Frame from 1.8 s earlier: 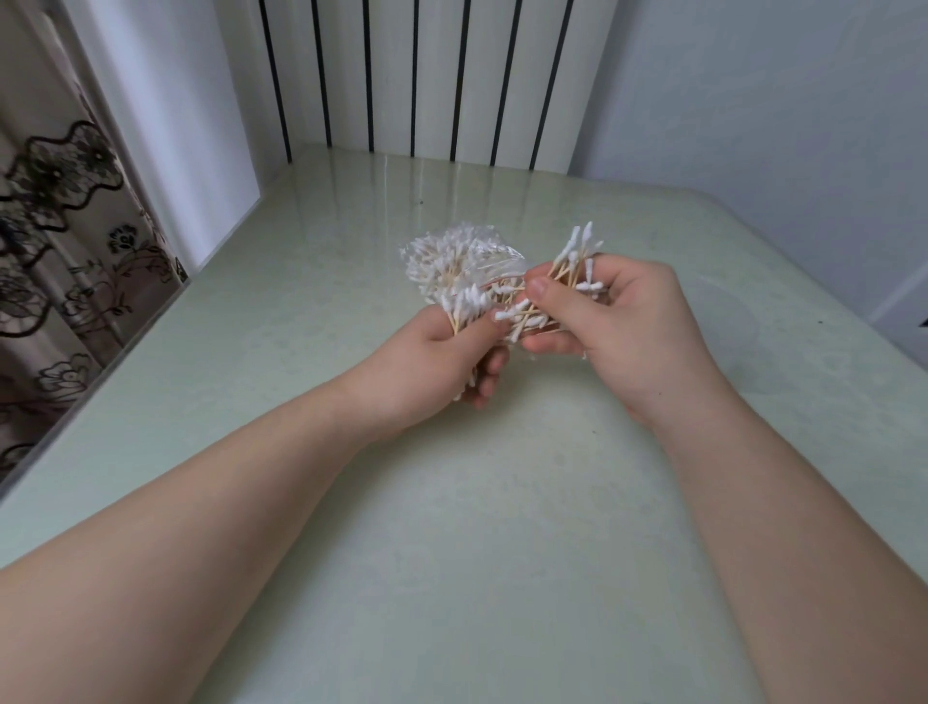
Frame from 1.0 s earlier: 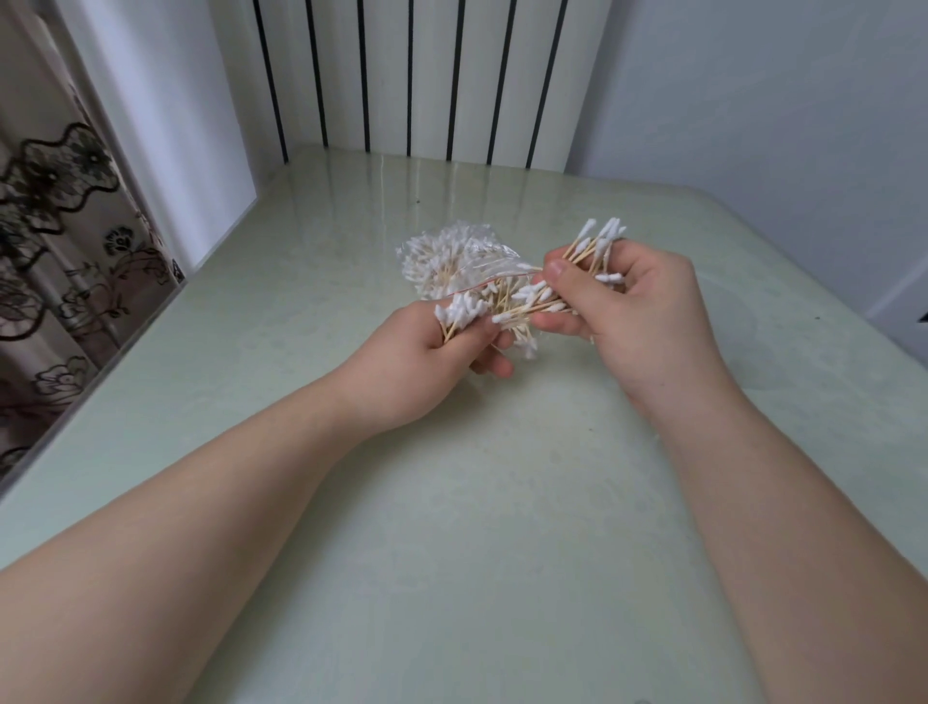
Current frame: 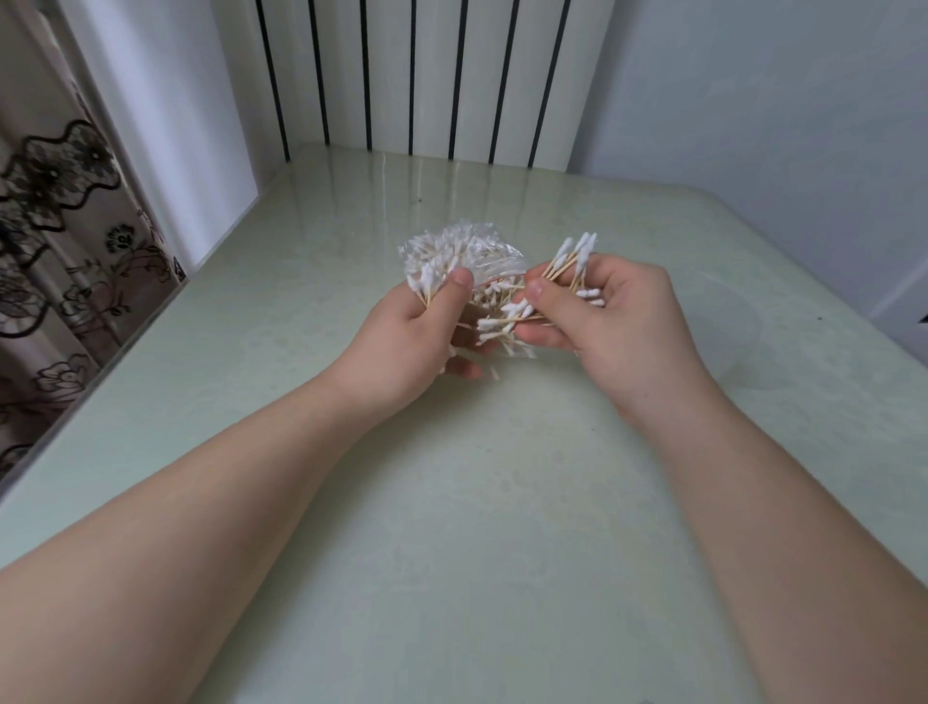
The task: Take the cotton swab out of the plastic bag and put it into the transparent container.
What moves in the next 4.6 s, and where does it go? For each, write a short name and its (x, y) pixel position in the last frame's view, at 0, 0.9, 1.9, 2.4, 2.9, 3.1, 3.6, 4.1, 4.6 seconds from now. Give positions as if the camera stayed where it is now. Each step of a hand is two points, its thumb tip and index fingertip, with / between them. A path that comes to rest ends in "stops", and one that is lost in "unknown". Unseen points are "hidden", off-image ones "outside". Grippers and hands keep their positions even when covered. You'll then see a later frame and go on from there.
large bundle of cotton swabs: (431, 293) (465, 319) (426, 288) (407, 263) (438, 295) (451, 302) (459, 315) (453, 305) (453, 303)
small bunch of cotton swabs: (554, 283) (546, 285) (525, 325) (533, 316) (555, 299) (560, 297) (564, 298) (560, 307) (504, 340)
single cotton swab: hidden hidden hidden (566, 385) (569, 377) (569, 371) (560, 451) stops
left hand: (466, 270)/(496, 314) (493, 322)/(482, 348) (474, 273)/(479, 296) (446, 254)/(433, 288) (484, 289)/(464, 333) (490, 298)/(498, 326) (490, 318)/(474, 356) (497, 295)/(505, 338) (494, 299)/(483, 333)
right hand: (530, 285)/(530, 280) (521, 290)/(519, 294) (494, 327)/(493, 331) (513, 323)/(510, 309) (522, 303)/(524, 291) (527, 301)/(525, 288) (524, 302)/(526, 287) (524, 323)/(505, 285) (479, 350)/(487, 252)

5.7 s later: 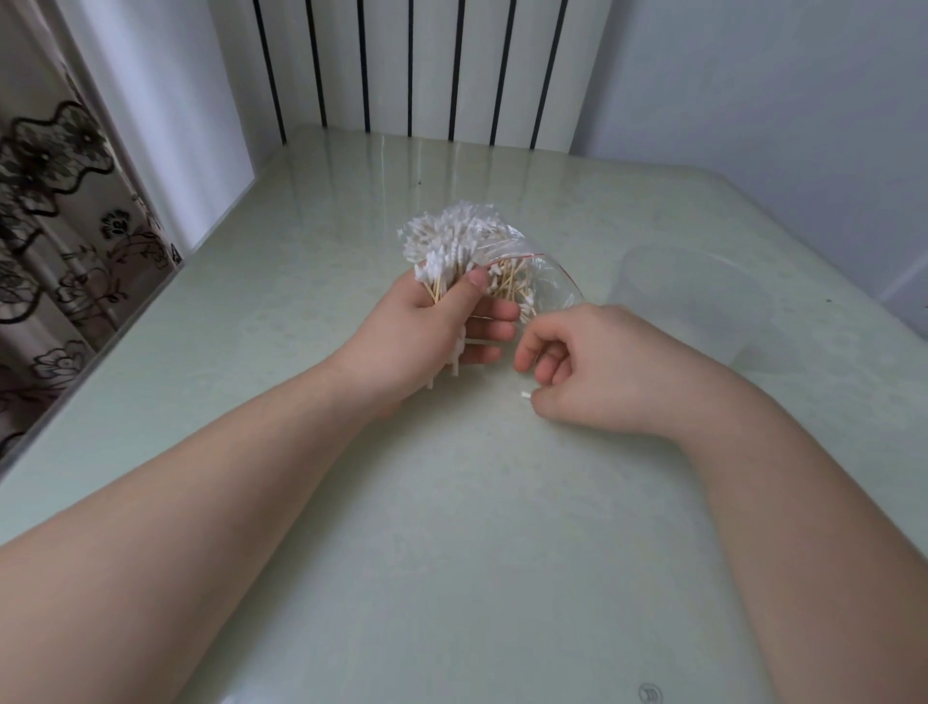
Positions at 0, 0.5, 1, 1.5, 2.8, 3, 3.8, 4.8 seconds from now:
large bundle of cotton swabs: (442, 290) (463, 298) (465, 309) (468, 307) (475, 313) (480, 317) (421, 276) (423, 278)
single cotton swab: (531, 395) (512, 321) hidden hidden hidden hidden hidden hidden
left hand: (481, 271)/(496, 289) (505, 292)/(529, 311) (506, 308)/(520, 341) (510, 293)/(528, 328) (523, 322)/(524, 347) (525, 334)/(524, 357) (467, 269)/(460, 285) (460, 283)/(464, 286)
right hand: (538, 394)/(519, 374) (524, 288)/(525, 271) (517, 327)/(477, 274) (454, 413)/(467, 239) (451, 394)/(457, 250) (464, 402)/(457, 258) (498, 328)/(501, 281) (469, 311)/(506, 266)

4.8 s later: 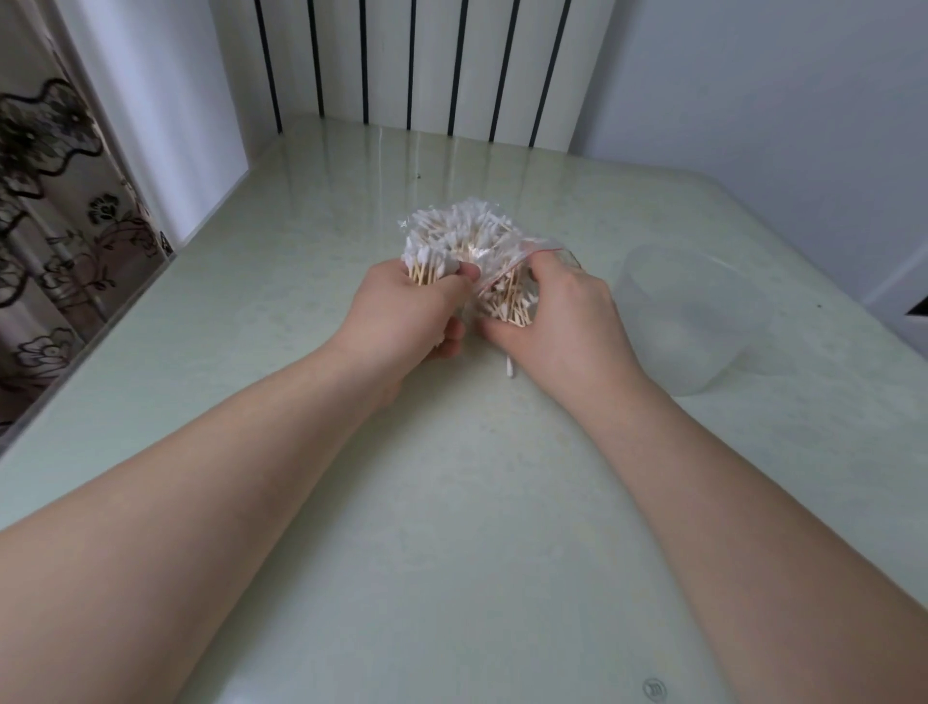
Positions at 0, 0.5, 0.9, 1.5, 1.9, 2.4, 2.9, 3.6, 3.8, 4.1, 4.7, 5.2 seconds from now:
large bundle of cotton swabs: (428, 273) (448, 282) (444, 285) (438, 281) (427, 273) (446, 280) (394, 250) (442, 279) (446, 283) (442, 273) (443, 278) (451, 285)
small bunch of cotton swabs: (509, 298) (524, 294) (540, 287) (552, 280) (533, 316) (527, 316) (535, 295) (540, 282) (552, 262) (569, 250) (536, 302) (570, 267)
single cotton swab: hidden hidden hidden (544, 351) (548, 388) (536, 387) stops
left hand: (466, 279)/(469, 282) (482, 283)/(492, 285) (483, 280)/(494, 280) (475, 267)/(486, 273) (468, 263)/(480, 276) (490, 276)/(510, 291) (428, 226)/(434, 251) (513, 323)/(504, 299) (501, 313)/(512, 291) (489, 260)/(480, 295) (505, 271)/(523, 292) (511, 308)/(504, 282)
right hand: (474, 308)/(511, 263) (500, 291)/(512, 290) (530, 276)/(529, 270) (554, 265)/(547, 270) (532, 307)/(529, 313) (520, 314)/(516, 312) (538, 288)/(536, 287) (544, 271)/(540, 268) (560, 256)/(558, 252) (577, 242)/(574, 240) (542, 300)/(537, 295) (570, 270)/(569, 253)

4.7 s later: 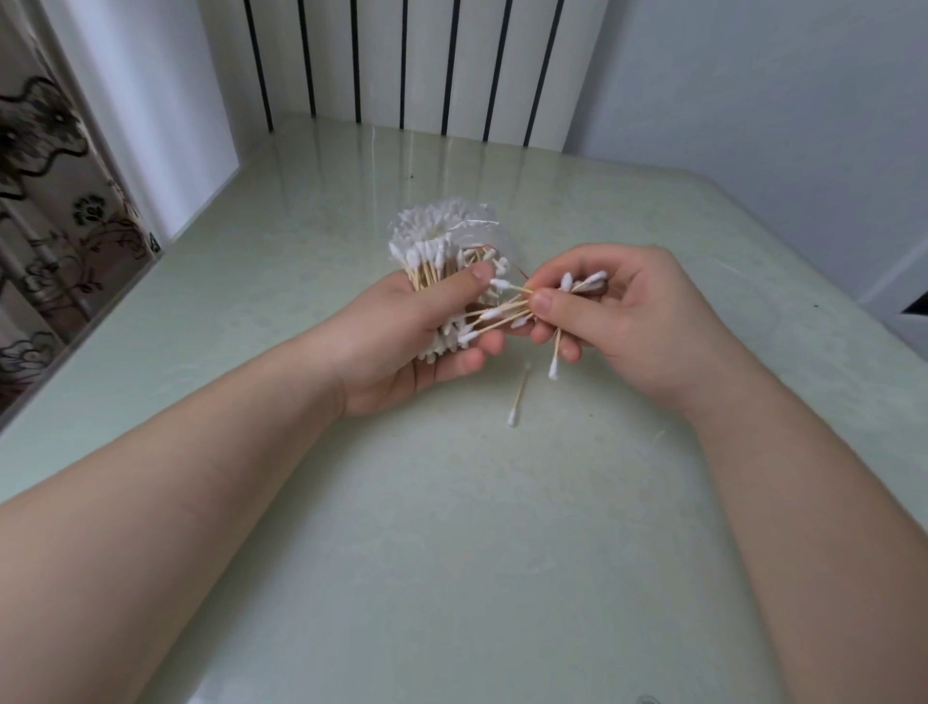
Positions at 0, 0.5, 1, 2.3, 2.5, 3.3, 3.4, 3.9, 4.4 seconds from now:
large bundle of cotton swabs: (432, 279) (440, 286) (434, 279) (460, 288) (448, 282) (452, 285) (448, 282) (470, 296) (477, 296)
small bunch of cotton swabs: (528, 303) (563, 267) (559, 280) (567, 280) (554, 338) (554, 364) (548, 364) (546, 312) hidden
single cotton swab: (519, 395) (519, 395) (519, 395) (519, 395) (519, 395) (528, 374) (519, 364) (518, 296) hidden
left hand: (495, 272)/(514, 292) (501, 309)/(494, 282) (488, 253)/(485, 293) (492, 295)/(504, 311) (495, 267)/(489, 310) (496, 283)/(495, 303) (493, 281)/(486, 306) (539, 329)/(531, 320) (519, 316)/(524, 326)
right hand: (534, 301)/(529, 296) (562, 270)/(561, 252) (553, 282)/(549, 265) (566, 259)/(561, 234) (538, 314)/(530, 281) (541, 360)/(514, 348) (531, 357)/(509, 347) (516, 281)/(521, 254) (525, 286)/(524, 245)

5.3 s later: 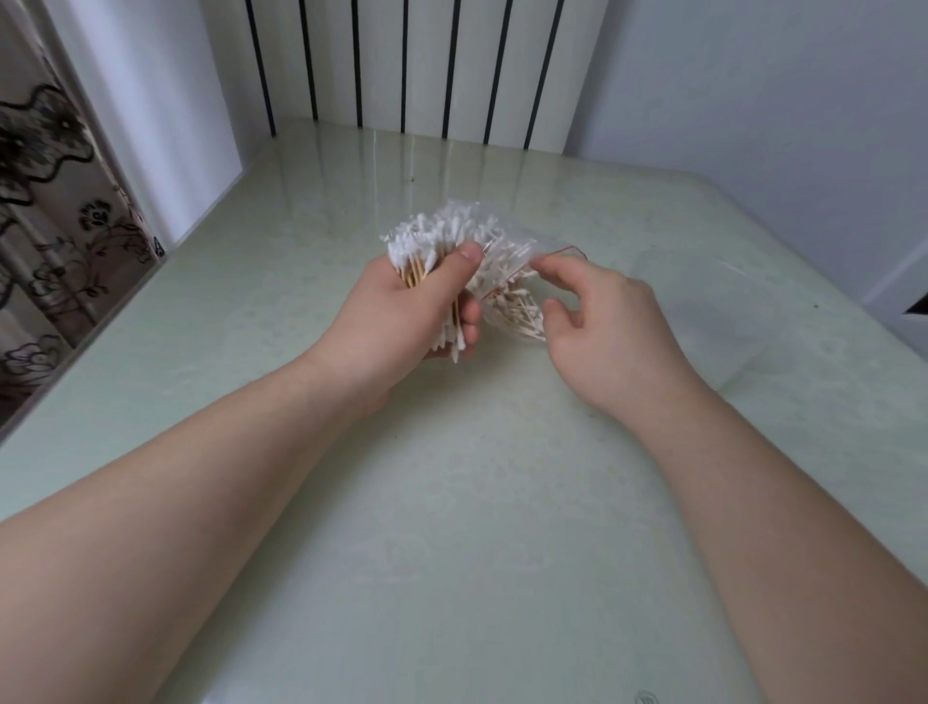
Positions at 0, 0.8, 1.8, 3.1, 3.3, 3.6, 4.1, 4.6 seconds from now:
clear plastic bag of cotton swabs: (493, 266) (498, 254) (502, 249) (495, 254) (492, 252) (487, 247) (491, 254) (493, 254)
large bundle of cotton swabs: (423, 270) (431, 268) (432, 273) (427, 275) (436, 283) (451, 293) stops
left hand: (475, 244)/(477, 282) (485, 259)/(491, 276) (488, 257)/(509, 276) (478, 256)/(499, 253) (482, 269)/(493, 275) (498, 281)/(517, 281) (497, 280)/(526, 257) (498, 283)/(525, 273)
right hand: (553, 299)/(528, 254) (515, 314)/(495, 290) (499, 316)/(490, 280) (550, 249)/(544, 248) (534, 270)/(530, 267) (505, 295)/(498, 281) (540, 257)/(536, 251) (546, 260)/(540, 255)

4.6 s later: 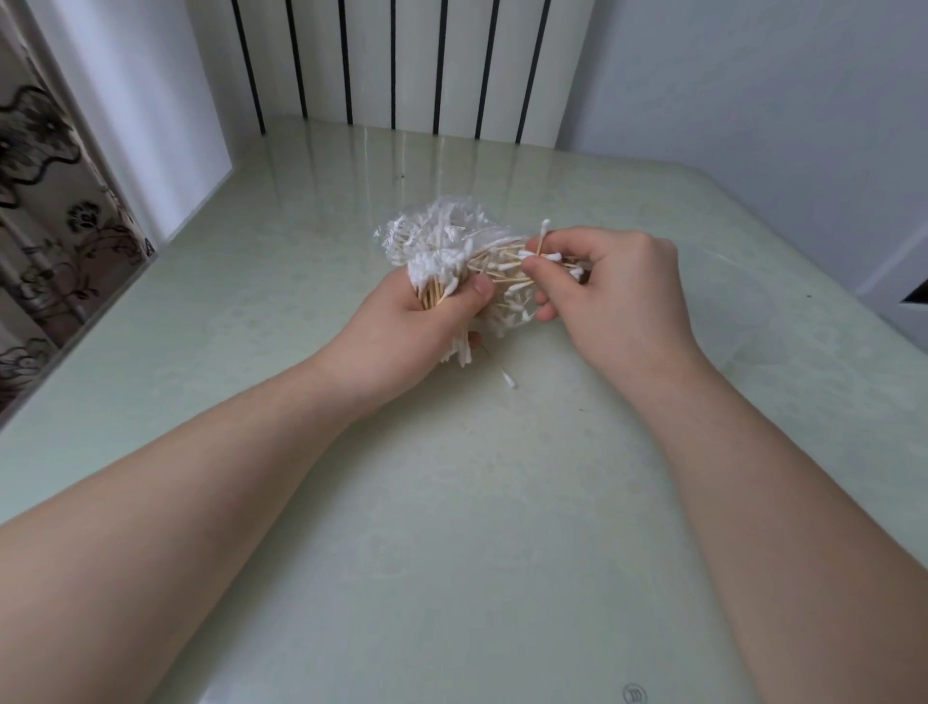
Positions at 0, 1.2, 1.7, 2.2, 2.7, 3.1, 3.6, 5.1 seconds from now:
large bundle of cotton swabs: (436, 287) (410, 269) (409, 273) (393, 254) (367, 242) (372, 246) (396, 258) (410, 269)
left hand: (485, 277)/(512, 267) (460, 279)/(459, 266) (467, 272)/(479, 271) (442, 237)/(453, 260) (444, 231)/(416, 249) (430, 226)/(435, 259) (476, 247)/(463, 269) (453, 294)/(445, 286)
right hand: (533, 253)/(527, 248) (534, 255)/(538, 256) (537, 250)/(538, 247) (556, 232)/(553, 223) (541, 246)/(538, 238) (539, 248)/(535, 243) (510, 292)/(507, 287) (553, 250)/(554, 237)

